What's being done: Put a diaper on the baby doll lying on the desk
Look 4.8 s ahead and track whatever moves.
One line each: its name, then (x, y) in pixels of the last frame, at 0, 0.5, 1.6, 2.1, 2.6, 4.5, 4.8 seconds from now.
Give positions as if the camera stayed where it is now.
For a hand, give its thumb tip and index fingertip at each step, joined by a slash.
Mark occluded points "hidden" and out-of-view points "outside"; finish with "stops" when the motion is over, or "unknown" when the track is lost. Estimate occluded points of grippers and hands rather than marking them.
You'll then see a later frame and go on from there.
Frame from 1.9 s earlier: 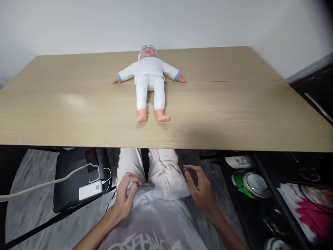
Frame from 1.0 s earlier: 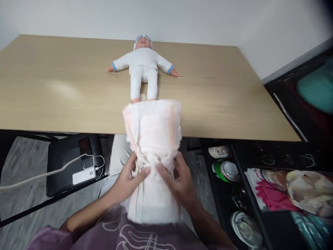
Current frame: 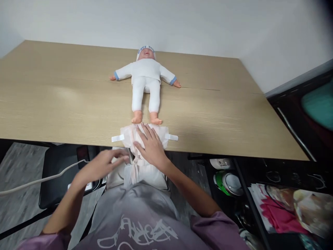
baby doll in white outfit: (146, 80) (146, 80) (151, 63) (145, 73) (145, 82) (145, 94) (145, 94)
white disposable diaper: (146, 153) (145, 148) (144, 109) (143, 107) (143, 106) (146, 97) (145, 97)
left hand: (130, 158)/(130, 160) (140, 117)/(157, 112) (162, 72)/(165, 59) (157, 87)/(160, 77) (139, 107)/(143, 98) (138, 79)/(135, 90) (138, 72)/(134, 77)
right hand: (134, 142)/(136, 127) (135, 142)/(136, 128) (135, 90)/(136, 84) (149, 99)/(147, 97) (154, 103)/(151, 97) unknown

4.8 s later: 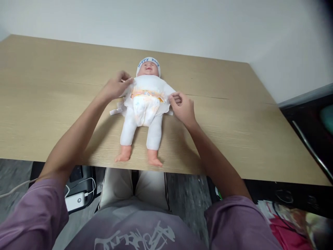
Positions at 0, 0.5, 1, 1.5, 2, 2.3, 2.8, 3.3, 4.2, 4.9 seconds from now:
left hand: (138, 78)/(133, 83) (166, 110)/(164, 99) (162, 111)/(163, 97) (163, 110)/(163, 91) (123, 99)/(118, 97) (120, 112)/(112, 112) (117, 105)/(111, 110) (125, 89)/(118, 99) (136, 91)/(131, 97) (140, 129)/(133, 125)
right hand: (168, 96)/(169, 99) (167, 112)/(173, 113) (163, 97)/(168, 105) (160, 111)/(154, 99) (159, 97)/(153, 90) (131, 92)/(132, 88) (123, 92)/(124, 89) (127, 102)/(127, 94) (135, 87)/(134, 84) (148, 132)/(149, 132)

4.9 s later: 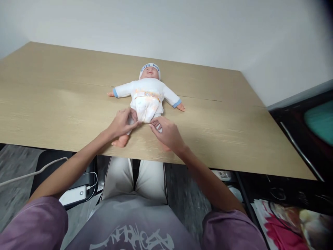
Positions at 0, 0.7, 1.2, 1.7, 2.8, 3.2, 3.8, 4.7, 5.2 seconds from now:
baby doll in white outfit: (147, 100) (147, 100) (147, 100) (147, 100) (147, 100) (147, 100) (149, 97) (163, 222) (146, 209)
white disposable diaper: (146, 106) (147, 100) (147, 101) (148, 102) (148, 103) (148, 103) outside stops
left hand: (142, 123)/(137, 120) (144, 113)/(138, 114) (143, 115)/(133, 106) unknown
right hand: (150, 126)/(151, 126) (148, 117)/(150, 117) (151, 114)/(158, 112) (149, 114)/(152, 118) (153, 114)/(156, 114) (155, 117)/(157, 114) (165, 97)/(172, 87) (176, 178)/(163, 168) (156, 183)/(153, 174)

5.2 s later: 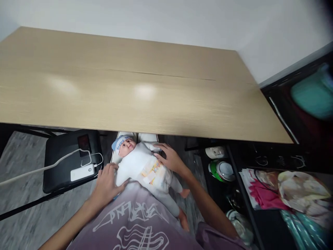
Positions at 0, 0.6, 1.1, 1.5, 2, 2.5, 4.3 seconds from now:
white disposable diaper: (157, 178) (163, 176) (176, 190) (180, 201) (178, 201) (166, 148) (157, 156)
left hand: (125, 179)/(119, 171) (157, 174)/(155, 172) (154, 186)/(148, 186) (167, 179)/(169, 171) (170, 177)/(171, 168) (160, 182)/(164, 169) (161, 191)/(166, 176)
right hand: (156, 154)/(152, 148) (164, 152)/(162, 153) (175, 176)/(176, 186) (172, 187)/(177, 193) (170, 190)/(169, 189) (166, 157)/(165, 159) (165, 137)/(159, 138)

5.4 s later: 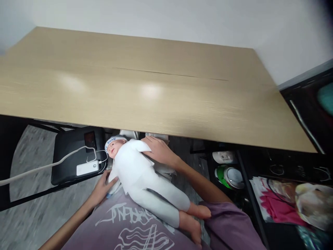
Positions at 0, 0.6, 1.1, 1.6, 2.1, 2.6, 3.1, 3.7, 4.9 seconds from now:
baby doll in white outfit: (143, 178) (161, 171) (159, 141) (155, 111) (154, 87) (155, 72) (155, 68) (154, 67) (153, 63)
left hand: (117, 176)/(115, 170) (123, 161)/(120, 150) (131, 126)/(124, 120) (134, 100)/(127, 94) (137, 78)/(129, 74) (138, 66)/(131, 61) (138, 63)/(130, 57) (131, 66)/(123, 60) unknown
right hand: (141, 150)/(139, 144) (178, 140)/(175, 131) (184, 128)/(187, 123) (177, 104)/(182, 101) (174, 82)/(179, 80) (173, 67)/(178, 66) (172, 66)/(178, 62) (176, 72)/(183, 62) (165, 152)/(165, 152)

